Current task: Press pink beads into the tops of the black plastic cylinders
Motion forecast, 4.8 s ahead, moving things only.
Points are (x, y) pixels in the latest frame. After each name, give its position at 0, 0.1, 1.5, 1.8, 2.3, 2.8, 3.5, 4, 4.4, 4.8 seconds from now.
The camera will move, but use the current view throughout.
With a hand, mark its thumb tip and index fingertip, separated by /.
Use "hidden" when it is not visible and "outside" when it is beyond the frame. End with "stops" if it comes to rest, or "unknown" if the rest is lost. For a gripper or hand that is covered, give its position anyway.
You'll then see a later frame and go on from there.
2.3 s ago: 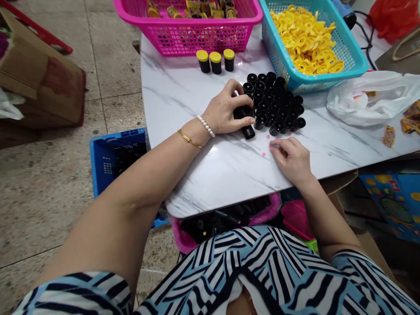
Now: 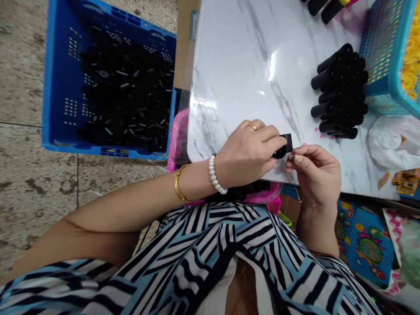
bunch of black cylinders: (280, 152) (279, 152) (278, 154) (278, 157) (277, 157) (255, 158) (283, 145) (287, 146) (286, 139) (286, 144)
black plastic cylinder: (287, 141) (287, 141) (287, 141) (287, 141) (286, 145) (280, 184) hidden hidden hidden hidden
pink bead: hidden hidden hidden hidden hidden (312, 143) (305, 148) (299, 152) hidden hidden
left hand: (275, 154)/(282, 145) (276, 154)/(282, 145) (276, 155)/(279, 147) (274, 156)/(278, 148) (273, 168)/(288, 141) (261, 183)/(263, 165) (285, 157)/(294, 143) (285, 146)/(290, 141) (286, 169)/(295, 152) (286, 154)/(287, 143)
right hand: (292, 157)/(295, 153) (292, 156)/(295, 151) (281, 152)/(284, 152) (279, 150)/(285, 151) (278, 155)/(289, 137) (293, 173)/(292, 164) (310, 150)/(307, 150) (299, 152)/(298, 151) (300, 152)/(299, 151) (297, 145)/(297, 146)

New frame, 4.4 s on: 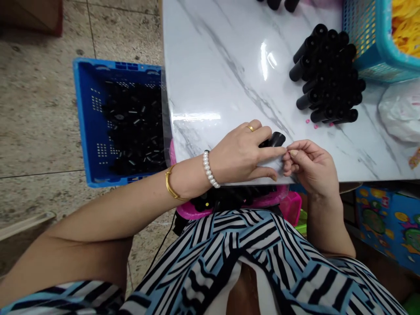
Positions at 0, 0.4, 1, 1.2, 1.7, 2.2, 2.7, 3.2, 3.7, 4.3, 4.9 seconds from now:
bunch of black cylinders: (272, 141) (273, 146) (270, 149) (273, 151) (273, 151) (275, 147) (276, 149) (274, 153) (267, 160) (268, 148) (273, 154)
left hand: (277, 172)/(285, 152) (275, 156)/(274, 145) (275, 157)/(277, 141) (274, 156)/(276, 144) (276, 153)/(274, 145) (276, 155)/(273, 143) (274, 154)/(273, 144) (273, 159)/(272, 144) (259, 162)/(273, 154) (265, 152)/(272, 143) (269, 155)/(272, 149)
right hand: (290, 151)/(290, 150) (285, 145)/(286, 145) (274, 161)/(272, 157) (291, 148)/(288, 147) (278, 150)/(279, 148) (273, 142)/(279, 137) (279, 143)/(279, 139) (267, 145)/(275, 140) (272, 184)/(267, 175) (303, 150)/(305, 141) (285, 161)/(283, 159)

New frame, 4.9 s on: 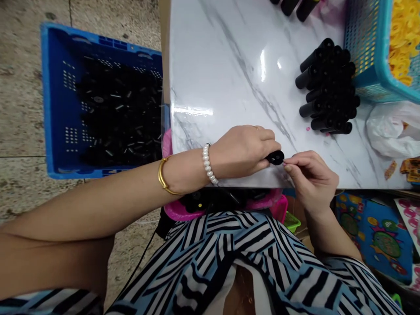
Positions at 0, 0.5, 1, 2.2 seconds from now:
left hand: (272, 159)/(274, 152) (274, 159)/(272, 153) (269, 161)/(272, 154) (243, 205)/(252, 198)
right hand: (287, 166)/(286, 163) (280, 161)/(282, 158) (275, 156)/(281, 153) (254, 216)/(262, 212)

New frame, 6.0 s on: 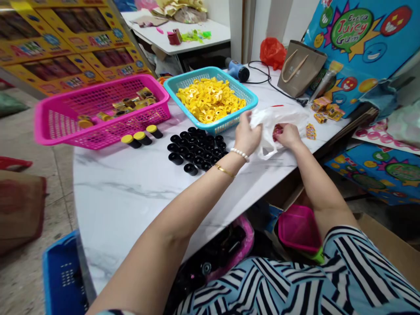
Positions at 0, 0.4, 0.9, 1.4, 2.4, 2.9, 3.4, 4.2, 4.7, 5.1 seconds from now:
orange wrapper: hidden hidden (295, 120) (311, 106) hidden hidden hidden hidden hidden hidden
left hand: (261, 126)/(256, 112) (280, 159)/(285, 143) (269, 154)/(273, 139) (274, 166)/(269, 147) (273, 165)/(268, 149) (271, 164)/(268, 149) (261, 172)/(258, 164) (199, 210)/(196, 186) (208, 210)/(200, 185) (221, 225)/(209, 191)
right hand: (273, 135)/(274, 130) (276, 128)/(277, 127) (298, 117)/(296, 120) (313, 112)/(311, 110) (257, 129)/(263, 130) (261, 118)/(264, 122) unknown

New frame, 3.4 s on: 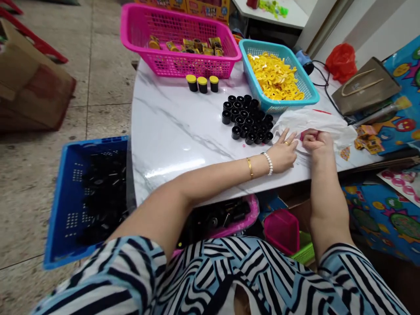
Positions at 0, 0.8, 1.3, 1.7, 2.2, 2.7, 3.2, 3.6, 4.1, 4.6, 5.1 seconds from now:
handful of pink and yellow beads: hidden hidden (246, 158) (245, 159) (249, 165) (248, 166) (250, 165) (251, 167) (246, 158) stops
black plastic cylinder: hidden (236, 133) (236, 133) (236, 133) (236, 133) (236, 133) (236, 133) (236, 133) (236, 133) (237, 134) (215, 184)
left hand: (293, 164)/(293, 157) (231, 169)/(237, 148) (240, 173)/(242, 149) (248, 190)/(248, 158) (250, 189)/(249, 156) (248, 195)/(250, 160) (251, 187)/(252, 155) (252, 190)/(254, 157) (235, 151)/(230, 133) (237, 139)/(235, 130) (215, 189)/(216, 180)

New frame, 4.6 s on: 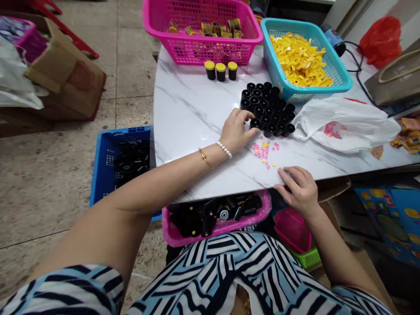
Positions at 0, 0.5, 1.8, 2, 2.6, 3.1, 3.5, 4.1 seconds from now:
black plastic cylinder: (254, 124) (231, 175) (232, 176) (232, 175) (234, 176) (231, 175) hidden hidden
left hand: (253, 129)/(252, 120) (231, 180)/(231, 170) (232, 179)/(233, 172) (232, 179)/(232, 172) (234, 180)/(232, 173) (230, 178)/(231, 176) (227, 206)/(230, 203) (247, 122)/(252, 97)
right hand: (278, 184)/(277, 171) (266, 182)/(268, 179) (234, 174)/(238, 173) (233, 174)/(239, 172) (232, 171)/(239, 168) (227, 170)/(238, 169) (226, 209)/(234, 203) (247, 207)/(243, 205)

